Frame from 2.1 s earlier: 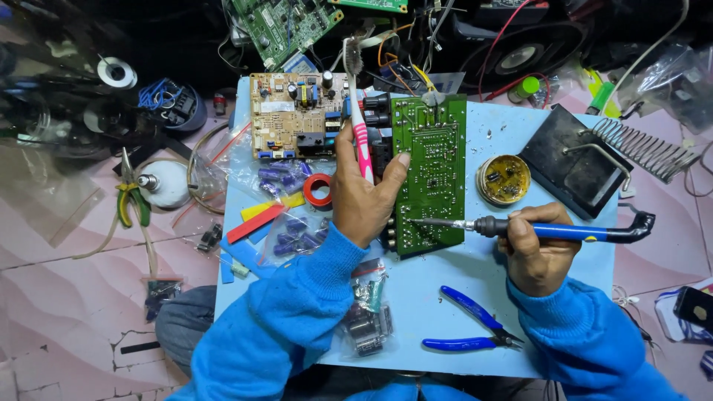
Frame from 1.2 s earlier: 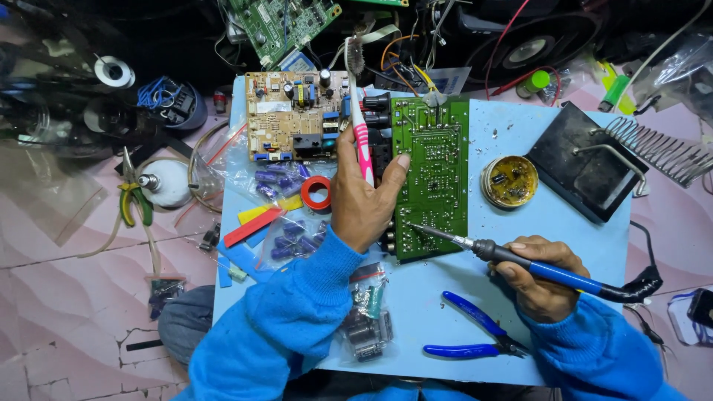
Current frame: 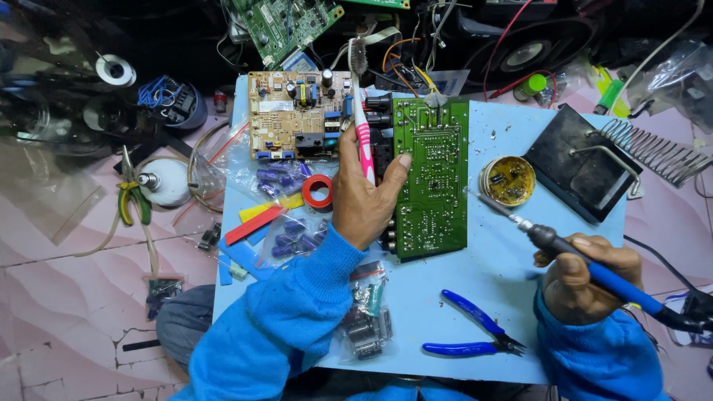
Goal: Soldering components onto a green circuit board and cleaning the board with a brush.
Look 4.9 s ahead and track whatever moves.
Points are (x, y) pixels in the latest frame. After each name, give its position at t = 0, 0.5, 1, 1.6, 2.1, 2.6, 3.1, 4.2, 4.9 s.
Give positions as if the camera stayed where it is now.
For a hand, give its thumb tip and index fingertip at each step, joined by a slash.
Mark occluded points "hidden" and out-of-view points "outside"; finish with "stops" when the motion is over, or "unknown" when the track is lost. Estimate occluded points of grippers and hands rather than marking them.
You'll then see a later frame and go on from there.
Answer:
blue soldering iron: (590, 268) (598, 255) (545, 251) (537, 250) stops
right hand: (570, 262)/(592, 250) (572, 242)/(607, 235) (537, 253)/(539, 237) (525, 254)/(528, 238) stops

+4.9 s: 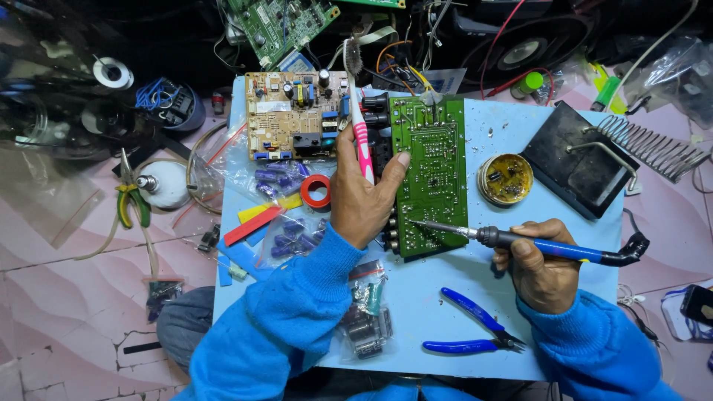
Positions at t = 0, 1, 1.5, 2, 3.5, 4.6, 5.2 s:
blue soldering iron: (533, 244) (535, 246) (595, 236) (592, 242) (534, 237) stops
pink and white toothbrush: (358, 118) (357, 119) (358, 119) (371, 115) (390, 125) stops
left hand: (402, 158)/(367, 124) (402, 157)/(367, 123) (402, 157)/(367, 123) (372, 150)/(352, 113) (398, 158)/(355, 107) stops
right hand: (521, 247)/(523, 232) (525, 249)/(528, 233) (564, 224)/(592, 212) (558, 226)/(583, 212) (534, 228)/(522, 226) stops

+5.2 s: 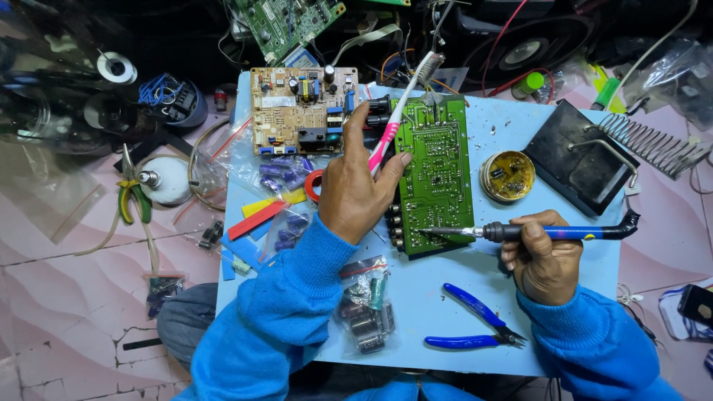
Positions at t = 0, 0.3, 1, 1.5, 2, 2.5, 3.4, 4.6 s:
right hand: (532, 224)/(520, 221) (529, 224)/(518, 221) (532, 223)/(517, 221) (532, 221)/(515, 222) (534, 219)/(516, 221) (536, 219)/(518, 222) (554, 217)/(531, 220) (519, 217)/(507, 214)

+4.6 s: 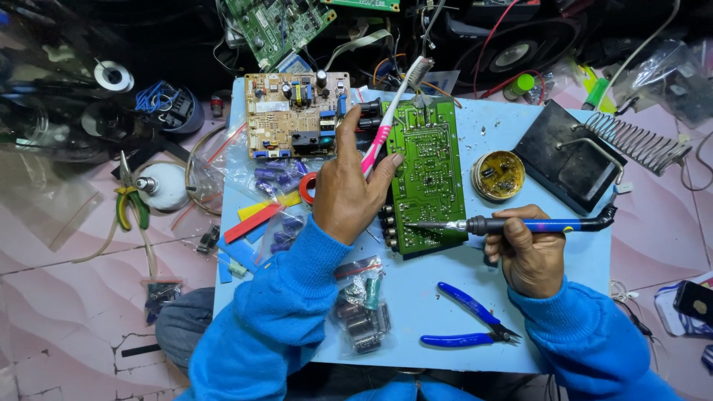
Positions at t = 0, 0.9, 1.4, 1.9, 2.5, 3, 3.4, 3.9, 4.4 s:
blue soldering iron: (515, 225) (624, 218) (615, 214) (620, 217) (521, 229) (517, 231) stops
right hand: (512, 217)/(500, 214) (622, 198)/(612, 206) (607, 194)/(603, 200) (625, 201)/(610, 211) (521, 221)/(508, 217) (507, 230)/(500, 222) stops

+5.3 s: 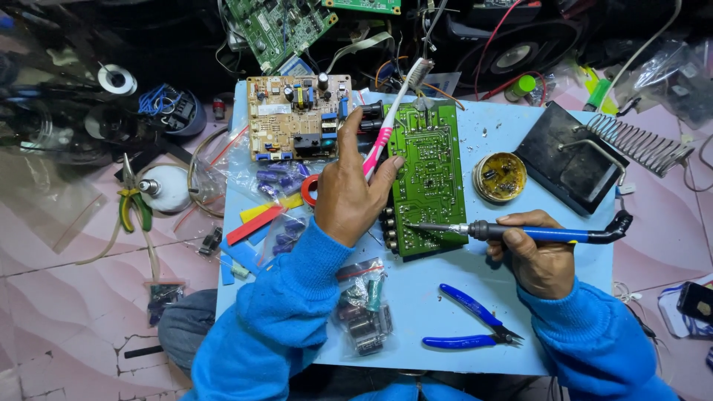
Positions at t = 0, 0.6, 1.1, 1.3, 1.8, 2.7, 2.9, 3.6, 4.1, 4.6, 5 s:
blue soldering iron: (519, 233) (521, 232) (523, 231) (524, 230) (523, 228) (612, 209) (610, 208) (613, 210) (543, 223) (520, 228) (519, 227)
right hand: (509, 230)/(501, 222) (512, 228)/(504, 222) (514, 229)/(505, 221) (517, 225)/(508, 219) (520, 222)/(510, 219) (616, 193)/(603, 197) (611, 189)/(601, 192) (612, 191)/(601, 194) (540, 219)/(531, 209) (514, 222)/(506, 213) (509, 224)/(503, 214)

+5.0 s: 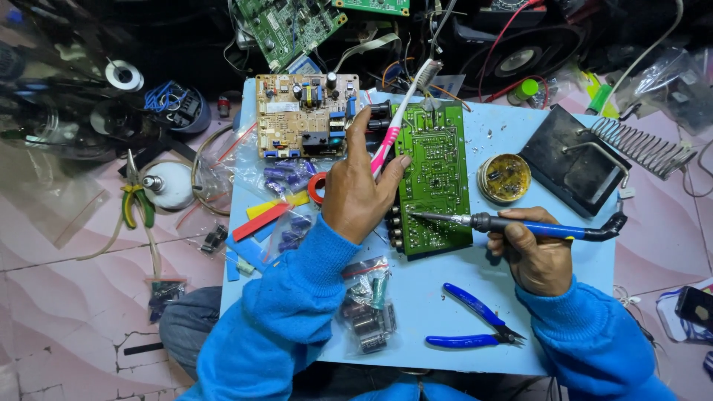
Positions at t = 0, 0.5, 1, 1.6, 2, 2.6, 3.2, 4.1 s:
blue soldering iron: (521, 226) (523, 227) (520, 227) (520, 227) (521, 226) (522, 225) (519, 226) (615, 222)
right hand: (511, 223)/(505, 213) (514, 225)/(508, 213) (508, 228)/(503, 214) (508, 227)/(503, 214) (509, 225)/(504, 213) (512, 223)/(506, 212) (506, 225)/(501, 213) (615, 204)/(602, 205)

